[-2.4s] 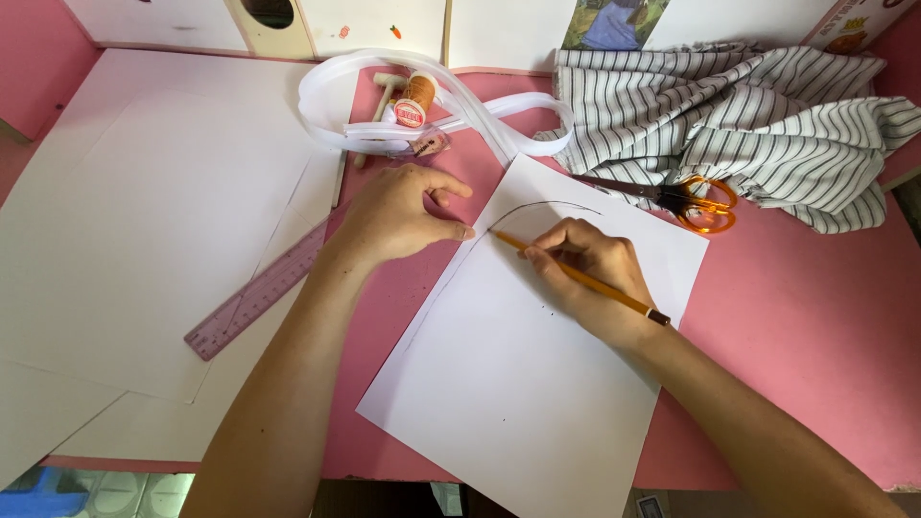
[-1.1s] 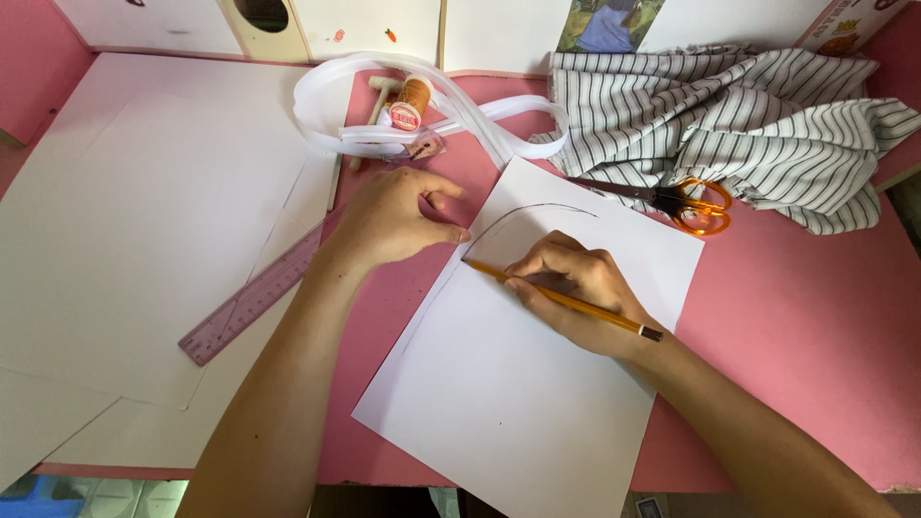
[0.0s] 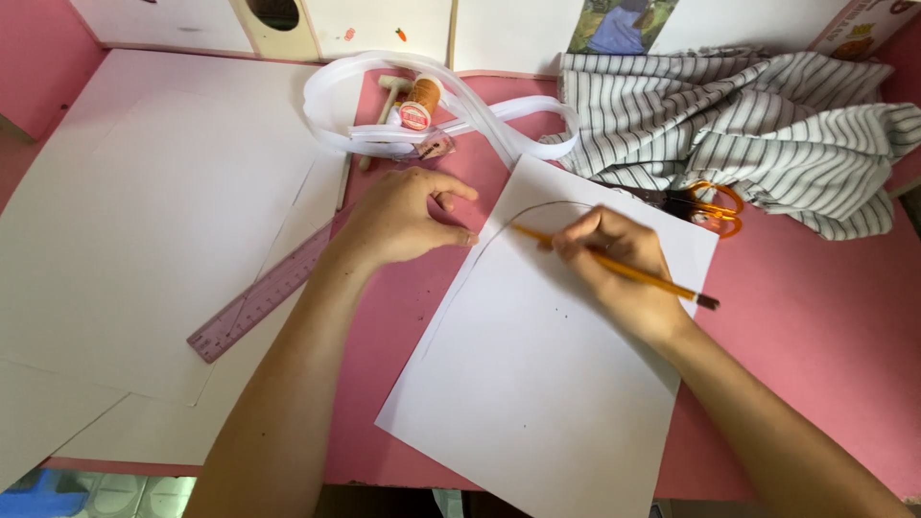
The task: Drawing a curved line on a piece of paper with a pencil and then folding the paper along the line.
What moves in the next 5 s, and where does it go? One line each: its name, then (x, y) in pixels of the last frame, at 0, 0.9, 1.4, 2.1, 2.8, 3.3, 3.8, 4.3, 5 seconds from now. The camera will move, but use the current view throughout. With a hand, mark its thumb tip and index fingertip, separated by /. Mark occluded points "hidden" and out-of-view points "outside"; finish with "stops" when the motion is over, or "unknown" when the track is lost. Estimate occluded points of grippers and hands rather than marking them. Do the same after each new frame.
white paper sheet with a curved pencil line: (544, 345) (542, 346) (543, 346) (540, 344) (539, 331) (562, 335) (578, 320) (575, 329) (578, 330)
orange pencil: (613, 265) (576, 310) (573, 320) (571, 319) (707, 221) (693, 213) (702, 214) (642, 260) (613, 290)
left hand: (463, 246)/(474, 206) (466, 247)/(473, 205) (466, 248)/(473, 204) (468, 245)/(472, 202) (483, 216)/(484, 210) (513, 215)/(522, 192) (503, 226)/(513, 208) (475, 273)/(483, 233) (486, 265)/(480, 234)
right hand: (559, 243)/(557, 243) (524, 301)/(520, 295) (517, 307)/(512, 305) (516, 305)/(509, 306) (703, 165)/(662, 173) (682, 157)/(642, 171) (675, 179)/(674, 167) (608, 224)/(570, 204) (537, 270)/(545, 272)

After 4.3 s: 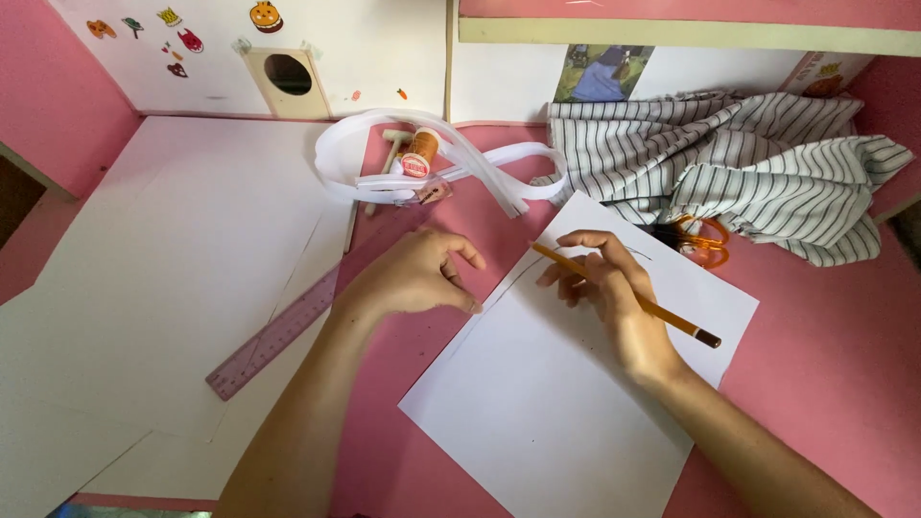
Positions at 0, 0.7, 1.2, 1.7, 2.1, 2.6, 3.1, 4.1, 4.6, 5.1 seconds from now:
orange pencil: (626, 295) (604, 324) (604, 331) (591, 344) (579, 360) (570, 375) (565, 381) (602, 352) (748, 261) (783, 252)
left hand: (472, 310)/(480, 273) (482, 303)/(477, 274) (481, 305)/(476, 273) (482, 306)/(474, 271) (482, 306)/(474, 274) (478, 303)/(475, 273) (474, 302)/(479, 273) (478, 304)/(478, 273) (500, 263)/(511, 241) (531, 280)/(505, 304)
right hand: (591, 263)/(558, 245) (531, 306)/(539, 308) (531, 302)/(537, 309) (528, 322)/(531, 326) (515, 338)/(522, 339) (502, 351)/(509, 358) (499, 357)/(507, 367) (525, 318)/(529, 321) (732, 193)/(712, 205) (767, 186)/(741, 187)

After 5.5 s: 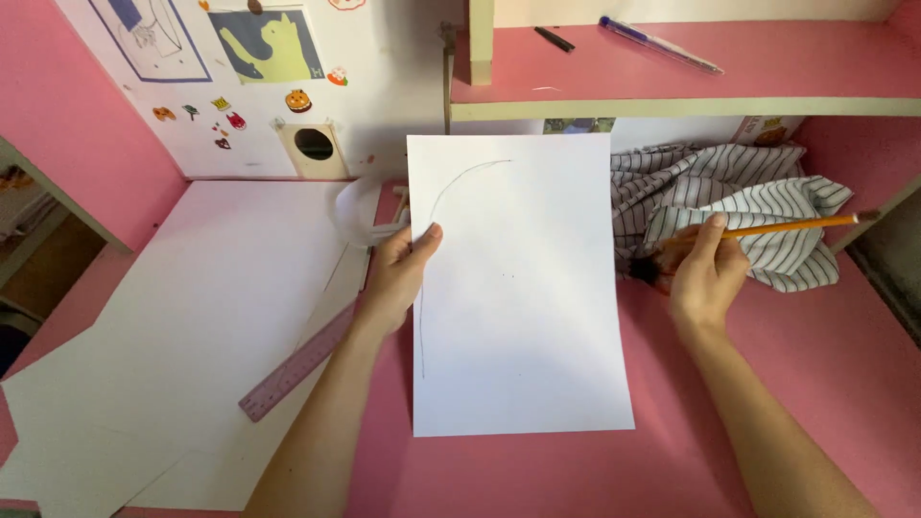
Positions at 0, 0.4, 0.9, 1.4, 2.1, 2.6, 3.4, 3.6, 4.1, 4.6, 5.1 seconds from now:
white paper sheet with a curved pencil line: (518, 282) (511, 276) (507, 290) (526, 311) (523, 321) (523, 335) (526, 328) (528, 328) (527, 327) (530, 330) (543, 356)
orange pencil: (770, 229) (705, 245) (628, 263) (548, 283) stops
left hand: (444, 222)/(442, 243) (420, 219)/(427, 227) (428, 222)/(436, 238) (499, 242)/(494, 223) (503, 243)/(450, 213) (458, 216)/(419, 194) (460, 234)/(459, 222) (463, 232)/(462, 222) (462, 231)/(461, 217) (468, 236)/(467, 220) (489, 251)/(466, 181)
right hand: (710, 212)/(674, 237) (613, 298)/(619, 299) (587, 264)/(592, 244) (580, 318)/(540, 305) (513, 326)/(515, 318) (516, 346)/(520, 333) (522, 342)/(527, 329) (521, 342)/(528, 330) (523, 341)/(530, 328) (518, 343)/(530, 332) (524, 376)/(528, 359)

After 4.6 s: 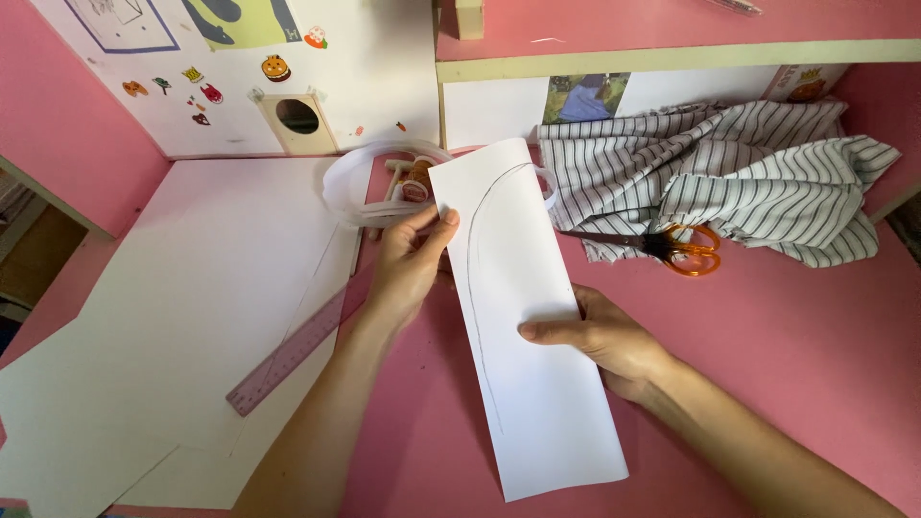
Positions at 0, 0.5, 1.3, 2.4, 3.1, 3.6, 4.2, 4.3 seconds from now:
white paper sheet with a curved pencil line: (528, 319) (541, 349) (524, 376) (505, 241) (474, 243) (467, 251) (497, 225) (494, 224)
left hand: (457, 216)/(457, 197) (481, 233)/(452, 154) (465, 280)/(461, 245) (393, 236)/(370, 225) (579, 294)/(593, 288) (568, 296)/(580, 297) (516, 257)/(520, 235) (482, 242)/(486, 227)
right hand: (514, 334)/(528, 320) (521, 369)/(526, 350) (539, 398)/(531, 380) (610, 256)/(607, 251) (583, 276)/(573, 281) (576, 281)/(569, 290) (606, 260)/(602, 265) (614, 251)/(610, 257)

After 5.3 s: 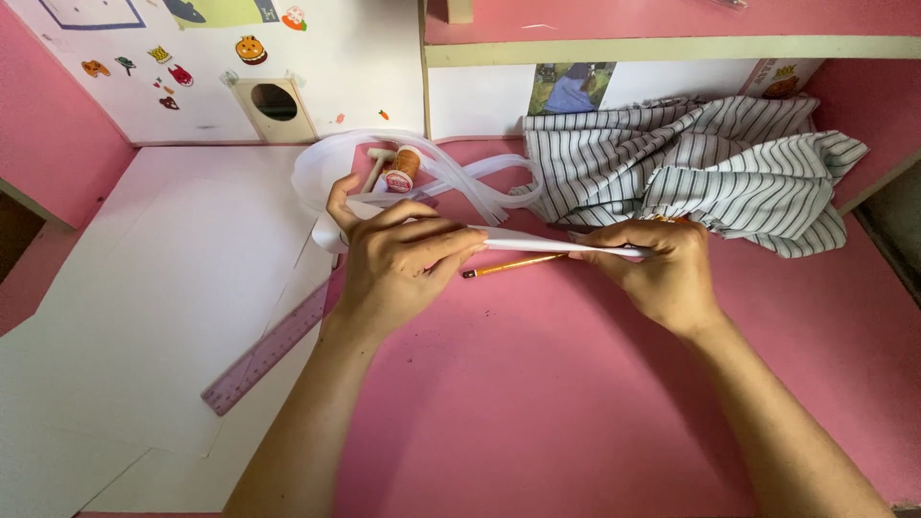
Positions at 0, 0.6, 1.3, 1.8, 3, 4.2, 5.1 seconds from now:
white paper sheet with a curved pencil line: (486, 237) (494, 246) (505, 250) (555, 250) (589, 228) (576, 248) (579, 238)
left hand: (478, 243)/(489, 242) (477, 242)/(488, 245) (484, 233)/(489, 250) (503, 245)/(498, 227) (468, 232)/(459, 218) (537, 243)/(532, 231) (440, 207)/(441, 219)
right hand: (583, 246)/(584, 246) (585, 251)/(591, 249) (566, 240)/(573, 221) (573, 246)/(574, 237) (602, 227)/(593, 220) (578, 256)/(577, 247) (594, 239)/(587, 241)

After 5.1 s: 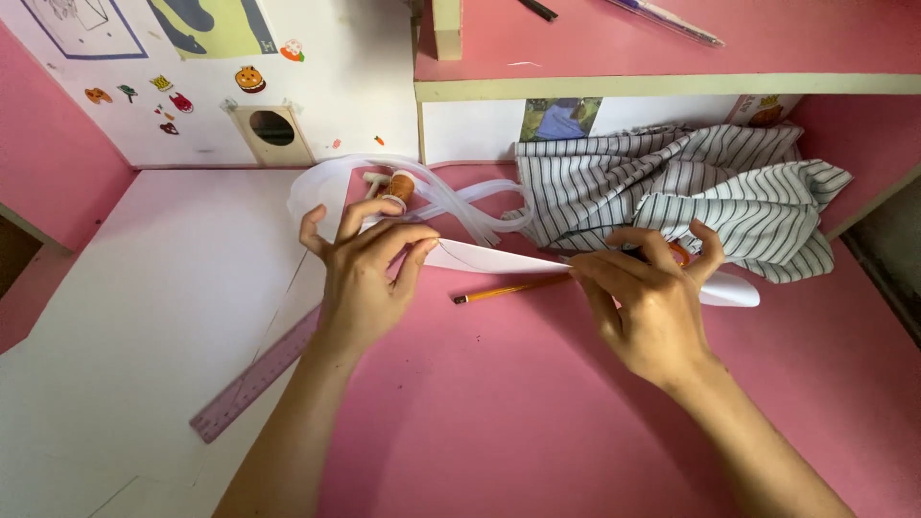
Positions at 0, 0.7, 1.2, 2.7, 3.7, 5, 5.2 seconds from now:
white paper sheet with a curved pencil line: (567, 266) (597, 249) (650, 229) (522, 259) (537, 271) (429, 281) (425, 278)
left hand: (430, 235)/(431, 247) (449, 251)/(460, 240) (452, 252)/(455, 259) (386, 212)/(386, 217) (492, 268)/(491, 247) (534, 291)/(534, 305) (533, 286)/(532, 308)
right hand: (582, 267)/(575, 269) (606, 246)/(599, 250) (618, 242)/(610, 252) (701, 207)/(693, 199) (597, 272)/(604, 266) (555, 305)/(551, 294) (552, 305)/(542, 296)

